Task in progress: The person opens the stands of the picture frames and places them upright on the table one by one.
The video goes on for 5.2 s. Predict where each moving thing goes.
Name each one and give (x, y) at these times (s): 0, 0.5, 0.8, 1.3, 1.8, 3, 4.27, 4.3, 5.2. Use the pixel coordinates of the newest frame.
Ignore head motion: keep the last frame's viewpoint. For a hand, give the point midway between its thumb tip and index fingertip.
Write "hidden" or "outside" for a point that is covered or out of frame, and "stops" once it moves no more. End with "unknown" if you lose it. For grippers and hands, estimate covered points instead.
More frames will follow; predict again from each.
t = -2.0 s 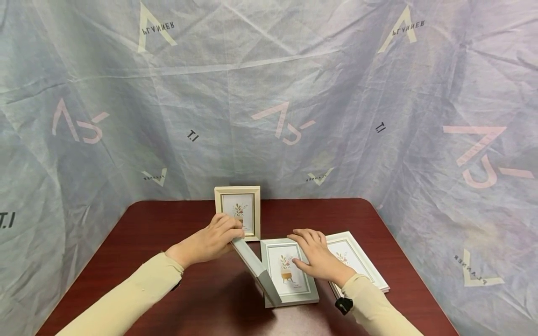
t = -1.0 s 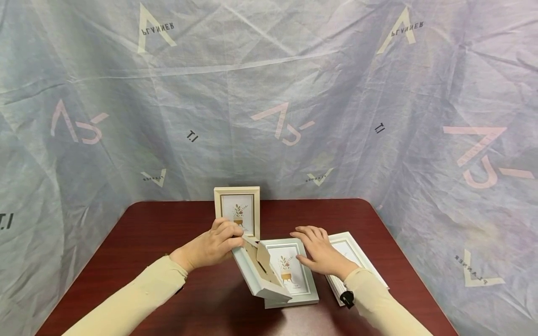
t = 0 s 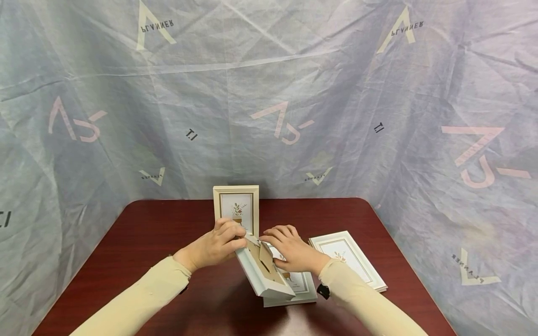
silver-beige picture frame: (264, 268) (264, 268) (264, 266) (263, 269) (261, 270) (261, 270) (252, 266) (252, 265) (241, 254)
left hand: (245, 244) (245, 245) (246, 244) (245, 244) (245, 246) (244, 246) (236, 240) (236, 240) (236, 225)
right hand: (268, 250) (266, 251) (267, 251) (271, 248) (277, 243) (279, 240) (313, 233) (313, 233) (303, 238)

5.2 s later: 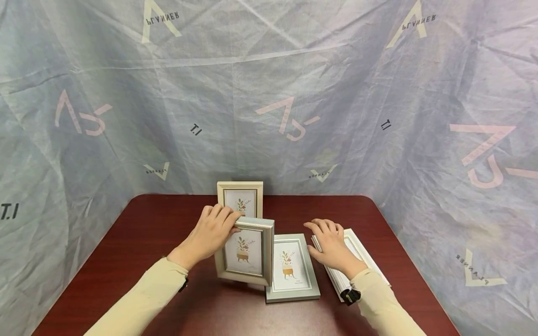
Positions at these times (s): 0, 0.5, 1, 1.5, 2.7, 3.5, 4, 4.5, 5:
silver-beige picture frame: (245, 251) (243, 250) (244, 252) (241, 253) (198, 254) (173, 263) stops
left hand: (241, 221) (237, 219) (239, 219) (237, 222) (191, 223) (166, 234) (164, 235) (165, 235) (172, 235)
right hand: (308, 236) (294, 246) (275, 255) (269, 259) (226, 258) (203, 267) stops

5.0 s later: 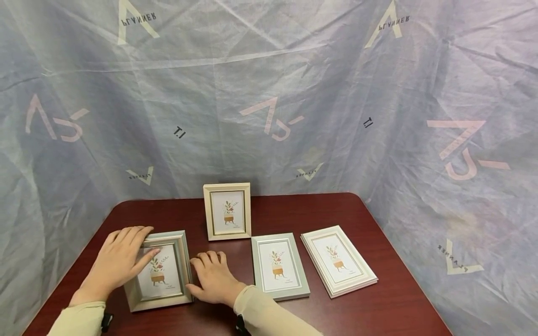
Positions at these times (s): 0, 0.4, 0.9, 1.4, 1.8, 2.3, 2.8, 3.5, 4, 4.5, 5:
left hand: (156, 240) (173, 237) (209, 239) (237, 249) (247, 261) (254, 264) (255, 259) (252, 259) (250, 256) (250, 248) (248, 245)
right hand: (190, 274) (213, 264) (254, 253) (275, 251) (281, 253) (280, 246) (279, 240) (275, 238) (276, 238) (279, 231) (282, 232)

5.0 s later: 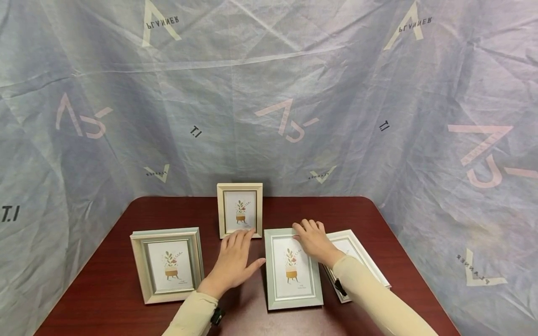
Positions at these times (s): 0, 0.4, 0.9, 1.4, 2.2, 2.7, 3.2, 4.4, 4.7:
pale green picture frame: (293, 267) (294, 269) (295, 266) (295, 262) (296, 260) (292, 260) (292, 258) (280, 256) (280, 254)
left hand: (260, 244) (259, 246) (253, 239) (251, 239) stops
right hand: (294, 233) (297, 234) (296, 232) (292, 230) (289, 236) (292, 244) (295, 251) (298, 243) (299, 241)

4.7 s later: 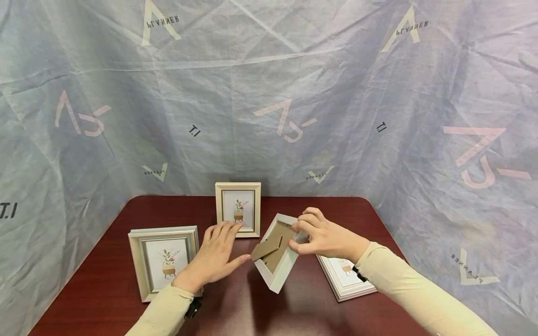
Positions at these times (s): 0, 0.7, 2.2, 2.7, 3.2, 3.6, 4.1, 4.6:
left hand: (246, 240) (251, 239) (263, 244) (259, 239) (259, 240) (259, 242) (258, 243) (254, 238)

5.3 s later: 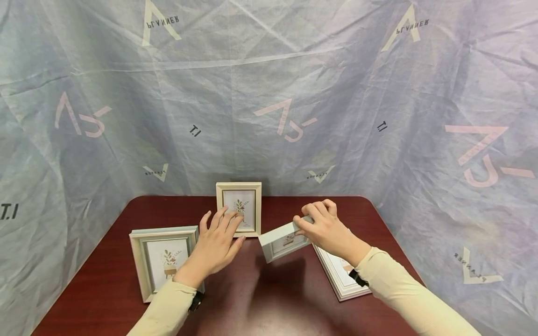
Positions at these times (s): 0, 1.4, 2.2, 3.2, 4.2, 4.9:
pale green picture frame: (288, 241) (284, 245) (270, 245) (260, 241) stops
left hand: (243, 229) (261, 234) (248, 234) (239, 230) (246, 230) (278, 251)
right hand: (297, 227) (290, 221) (275, 221) (266, 217) (284, 205) (322, 217)

